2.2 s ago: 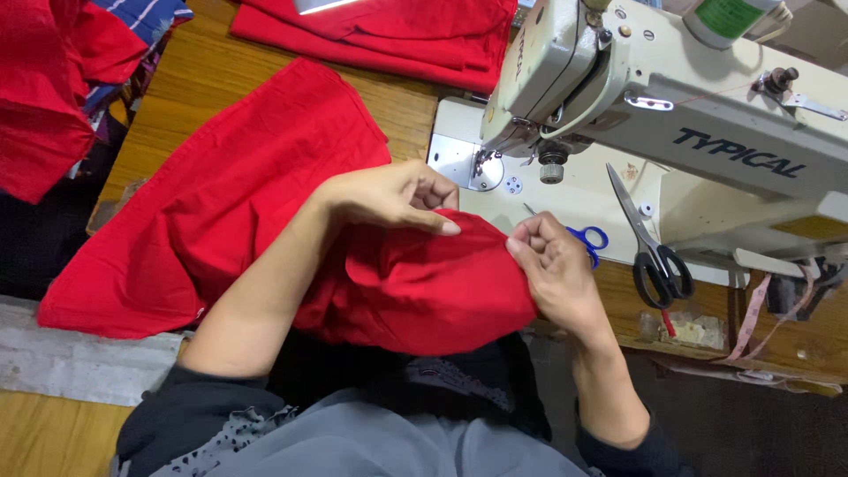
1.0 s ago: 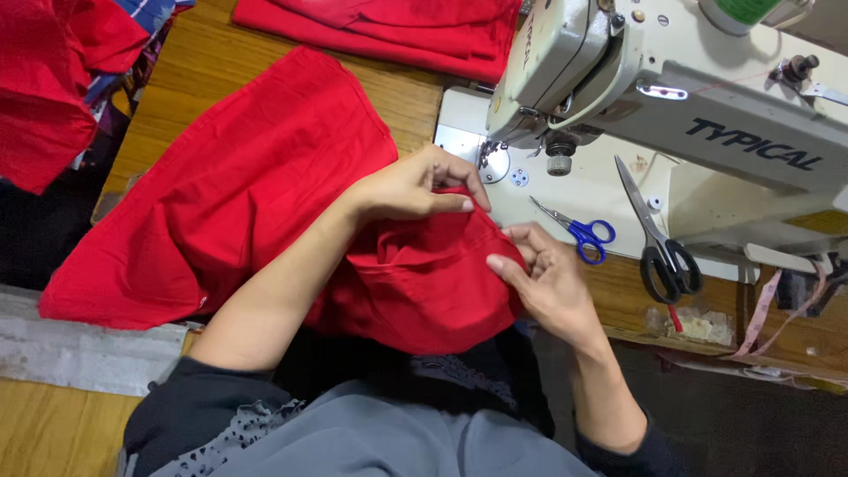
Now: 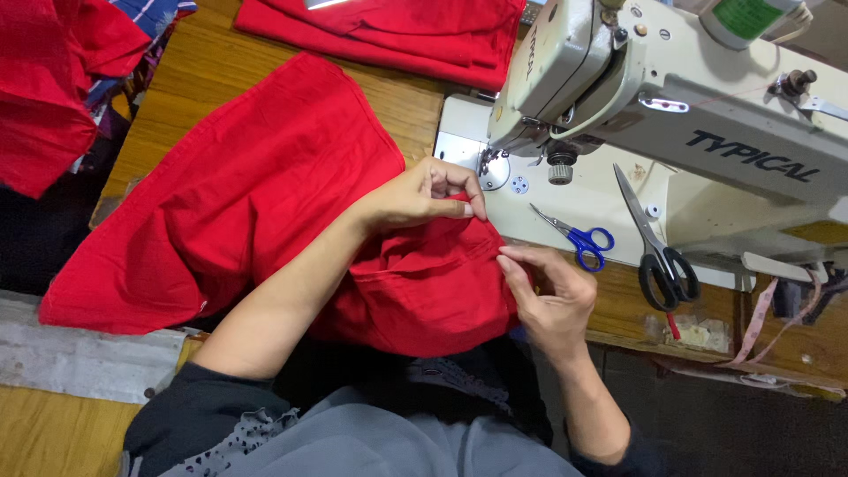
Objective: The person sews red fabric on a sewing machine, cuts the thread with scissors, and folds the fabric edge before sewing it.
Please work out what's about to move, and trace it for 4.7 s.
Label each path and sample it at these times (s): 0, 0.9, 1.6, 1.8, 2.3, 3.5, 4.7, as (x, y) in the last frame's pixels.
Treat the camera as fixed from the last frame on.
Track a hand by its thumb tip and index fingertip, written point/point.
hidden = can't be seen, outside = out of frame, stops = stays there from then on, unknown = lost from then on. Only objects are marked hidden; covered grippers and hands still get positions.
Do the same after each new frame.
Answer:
red fabric garment piece: (285, 215) (280, 208) (284, 207) (284, 206) (288, 219) (285, 239) (288, 217)
left hand: (478, 209)/(489, 204) (474, 205)/(480, 196) (463, 184)/(464, 184) (464, 181)/(464, 189) (467, 207)/(467, 196) (463, 227)/(478, 194) (466, 207)/(480, 177)
right hand: (499, 254)/(504, 251) (492, 216)/(492, 216) (499, 209)/(493, 201) (505, 214)/(491, 204) (516, 233)/(493, 215) (483, 254)/(480, 224) (473, 239)/(481, 212)

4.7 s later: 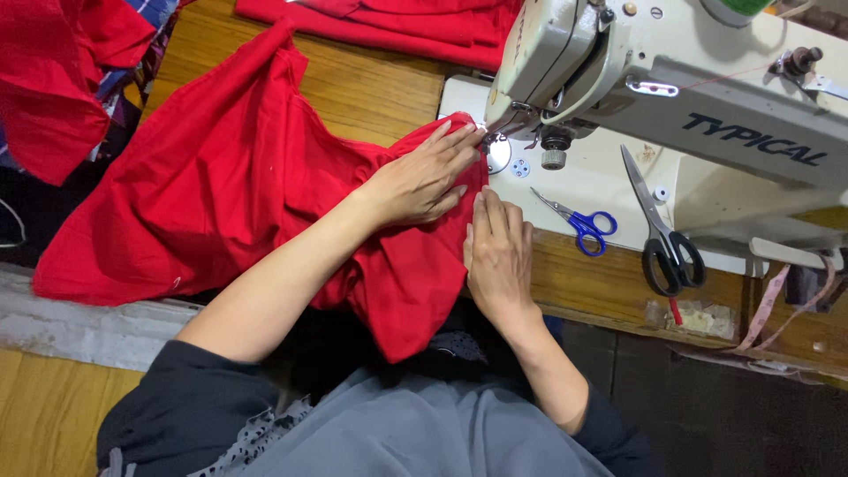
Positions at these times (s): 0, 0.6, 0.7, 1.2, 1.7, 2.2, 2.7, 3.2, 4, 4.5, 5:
red fabric garment piece: (289, 205) (287, 204) (286, 204) (284, 206) (283, 206) (284, 204) (282, 206) (284, 205) (284, 202) (284, 189) (282, 183)
left hand: (463, 194)/(478, 163) (463, 191)/(483, 171) (463, 191)/(483, 170) (462, 191)/(481, 173) (462, 191)/(482, 173) (462, 193)/(482, 174) (461, 193)/(482, 174) (462, 193)/(479, 173) (461, 195)/(471, 162) (459, 165)/(480, 129) (458, 161)/(480, 126)
right hand: (470, 226)/(478, 198) (469, 225)/(477, 196) (469, 224)/(478, 195) (470, 228)/(478, 199) (470, 227)/(477, 199) (468, 227)/(475, 201) (469, 228)/(476, 201) (468, 229)/(476, 201) (469, 227)/(477, 201) (468, 207)/(477, 181) (463, 211)/(476, 183)

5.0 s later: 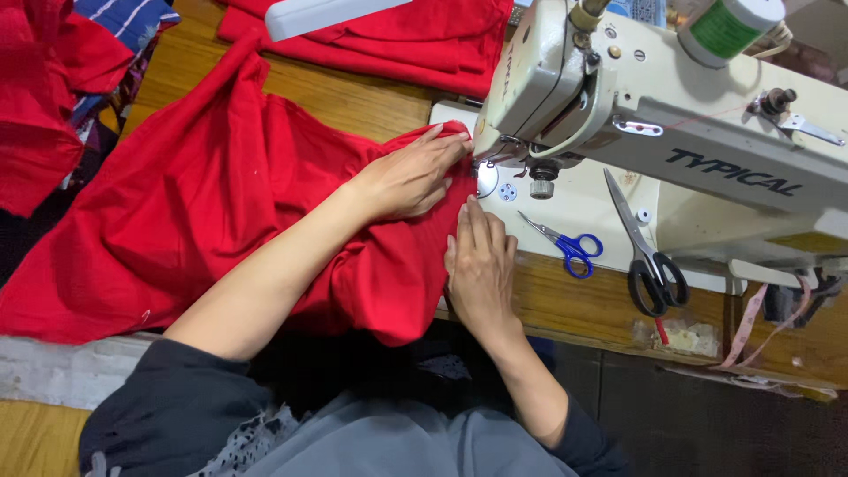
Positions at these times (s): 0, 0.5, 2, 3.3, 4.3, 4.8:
left hand: (444, 187)/(466, 153) (444, 180)/(469, 147) (449, 174)/(476, 154) (446, 169)/(475, 151) (452, 167)/(475, 146) (452, 164)/(476, 145)

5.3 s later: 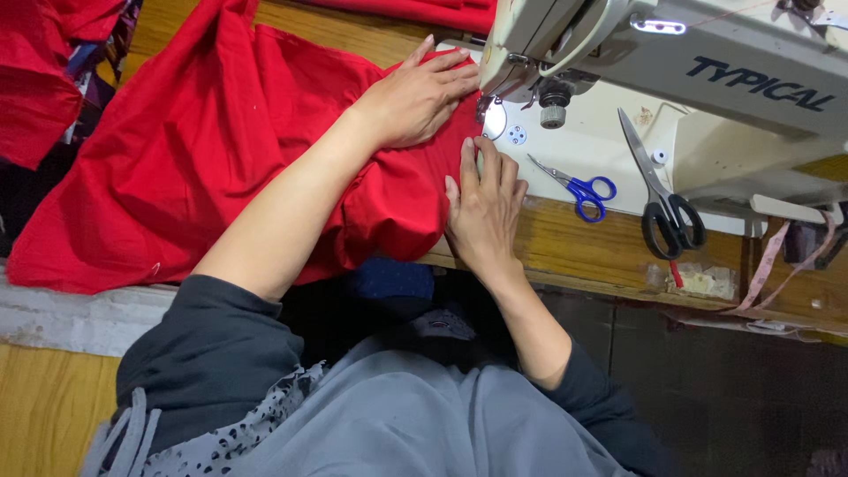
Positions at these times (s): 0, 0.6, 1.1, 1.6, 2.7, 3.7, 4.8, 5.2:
left hand: (457, 103)/(480, 79) (455, 106)/(488, 73) (452, 109)/(481, 90) (454, 106)/(480, 83) (441, 177)/(451, 147) (456, 179)/(478, 144) (454, 188)/(474, 162) (454, 188)/(478, 167)
right hand: (449, 177)/(467, 142) (447, 178)/(467, 140) (450, 177)/(466, 139) (449, 177)/(467, 138) (442, 191)/(455, 173) (477, 203)/(492, 183) (479, 210)/(483, 205) (483, 215)/(488, 201)

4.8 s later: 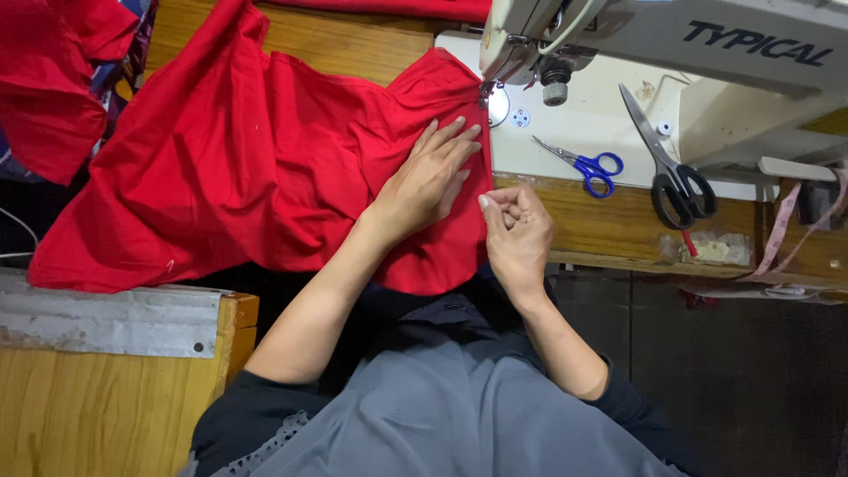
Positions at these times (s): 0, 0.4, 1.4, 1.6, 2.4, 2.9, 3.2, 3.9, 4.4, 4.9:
red fabric garment piece: (289, 162) (288, 164) (287, 160) (284, 159) (282, 153) (279, 150) (278, 149) (275, 149) stops
left hand: (463, 177)/(480, 150) (462, 177)/(485, 155) (476, 160)/(483, 124) (467, 165)/(486, 136) (459, 166)/(485, 145) (457, 163)/(481, 146) (456, 160)/(480, 144) (452, 164)/(476, 150) (468, 165)/(479, 141) (467, 168)/(481, 136)
right hand: (489, 196)/(492, 191) (492, 201)/(496, 187) (487, 206)/(479, 198) (488, 206)/(481, 194) (470, 216)/(474, 192) (460, 211)/(471, 190) (461, 211)/(470, 189) (461, 204)/(470, 178) (461, 200)/(470, 175) (460, 195)/(471, 172)

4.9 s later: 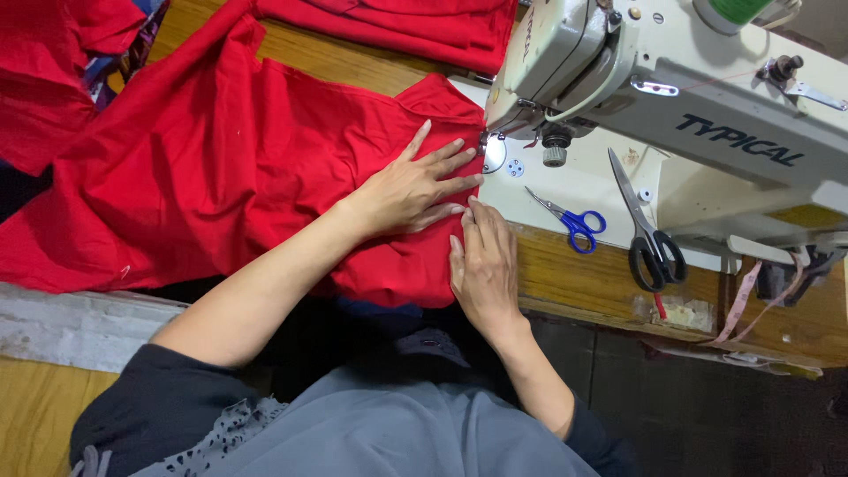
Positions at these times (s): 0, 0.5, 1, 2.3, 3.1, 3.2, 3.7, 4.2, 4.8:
left hand: (463, 211)/(480, 183) (459, 204)/(478, 182) (458, 196)/(480, 176) (459, 224)/(461, 202) (467, 227)/(479, 194) stops
right hand: (453, 237)/(466, 216) (454, 232)/(466, 207) (455, 225)/(467, 199) (463, 233)/(484, 210) (487, 241)/(495, 234) (487, 242)/(494, 233) (484, 245)/(488, 242) (488, 245)/(499, 227) (488, 246)/(487, 239)

